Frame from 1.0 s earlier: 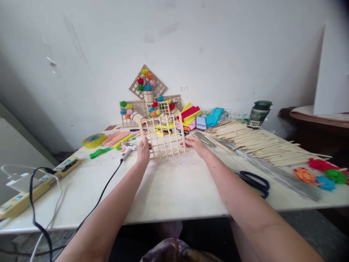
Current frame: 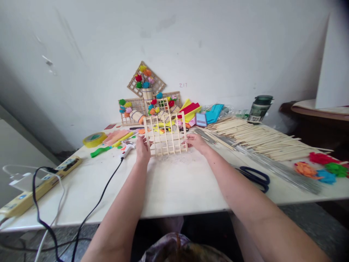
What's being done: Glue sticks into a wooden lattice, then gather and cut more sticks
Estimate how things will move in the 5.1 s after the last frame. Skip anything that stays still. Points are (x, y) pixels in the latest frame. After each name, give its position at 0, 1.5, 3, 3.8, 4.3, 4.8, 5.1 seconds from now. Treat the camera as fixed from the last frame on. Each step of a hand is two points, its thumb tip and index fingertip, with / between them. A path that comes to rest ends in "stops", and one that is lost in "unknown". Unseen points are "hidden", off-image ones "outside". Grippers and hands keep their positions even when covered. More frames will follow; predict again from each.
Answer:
wooden stick lattice: (166, 135) (164, 125) (174, 133) stops
left hand: (139, 135)/(145, 138) (156, 137)/(158, 142) (159, 142)/(161, 142) stops
right hand: (184, 141)/(183, 139) (177, 137)/(178, 137) (190, 130)/(187, 125) (189, 131)/(189, 128) (191, 130)/(192, 129) stops

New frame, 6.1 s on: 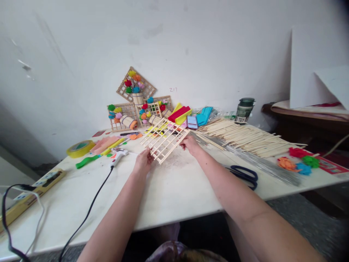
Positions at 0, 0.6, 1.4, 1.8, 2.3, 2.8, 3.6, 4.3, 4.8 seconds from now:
right hand: (179, 143)/(179, 143) (184, 136)/(183, 132) (175, 145)/(178, 146) (173, 152)/(175, 152) (181, 136)/(179, 136) (180, 135)/(183, 136) (176, 139)/(177, 138) (168, 146)/(170, 147) (173, 138)/(172, 138)

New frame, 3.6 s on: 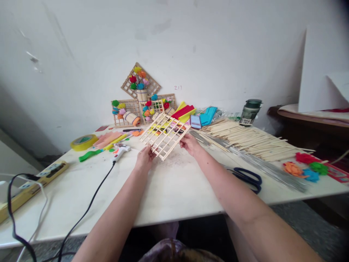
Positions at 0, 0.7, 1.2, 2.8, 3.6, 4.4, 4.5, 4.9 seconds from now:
right hand: (179, 137)/(180, 136) (171, 144)/(173, 145) (176, 137)/(175, 137) (173, 145)/(175, 146) (182, 133)/(183, 131) unknown

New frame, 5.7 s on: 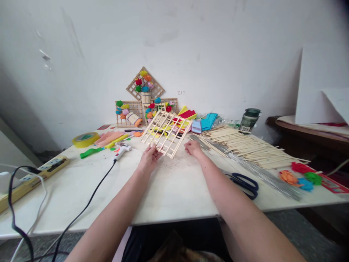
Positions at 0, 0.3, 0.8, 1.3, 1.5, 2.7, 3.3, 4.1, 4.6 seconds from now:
wooden stick lattice: (166, 133) (162, 132) (170, 135) (174, 136) (176, 136) (177, 137) (179, 138) (167, 131) (167, 131)
left hand: (156, 145)/(156, 146) (158, 146)/(156, 147) (162, 148)/(162, 148) (163, 148)/(165, 149) (164, 149)/(165, 150) (164, 148)/(164, 149) (166, 149)/(166, 150) (158, 145)/(158, 145) (158, 146)/(158, 145)
right hand: (184, 145)/(184, 147) (179, 140)/(178, 140) (177, 140)/(174, 138) (175, 146)/(177, 147) (176, 142)/(176, 141) (178, 140)/(177, 140) unknown

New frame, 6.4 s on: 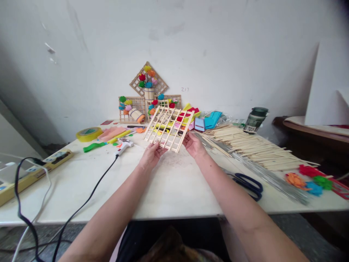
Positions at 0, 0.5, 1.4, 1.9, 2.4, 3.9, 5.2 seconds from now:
right hand: (188, 132)/(188, 134) (176, 142)/(176, 142) (182, 137)/(181, 135) (182, 136)/(183, 136) (182, 140)/(184, 139) (191, 132)/(194, 137) (186, 135)/(188, 139)

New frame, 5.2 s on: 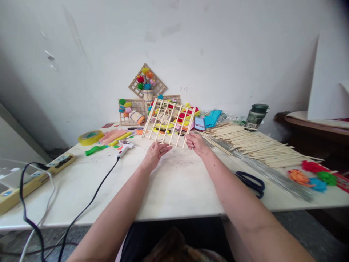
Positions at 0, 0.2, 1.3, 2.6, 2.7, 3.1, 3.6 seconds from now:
wooden stick lattice: (169, 123) (172, 121) (162, 134) (164, 135) (165, 136) stops
left hand: (157, 140)/(162, 143) (146, 137)/(156, 141) (141, 137)/(144, 141) (149, 142)/(152, 144) (149, 142)/(151, 145) (149, 143)/(152, 146) (151, 144)/(155, 144)
right hand: (185, 135)/(188, 139) (189, 134)/(191, 137) (187, 137)/(189, 142) (168, 150)/(167, 147) (169, 149)/(169, 148) (169, 149)/(168, 147) (166, 150)/(168, 152)

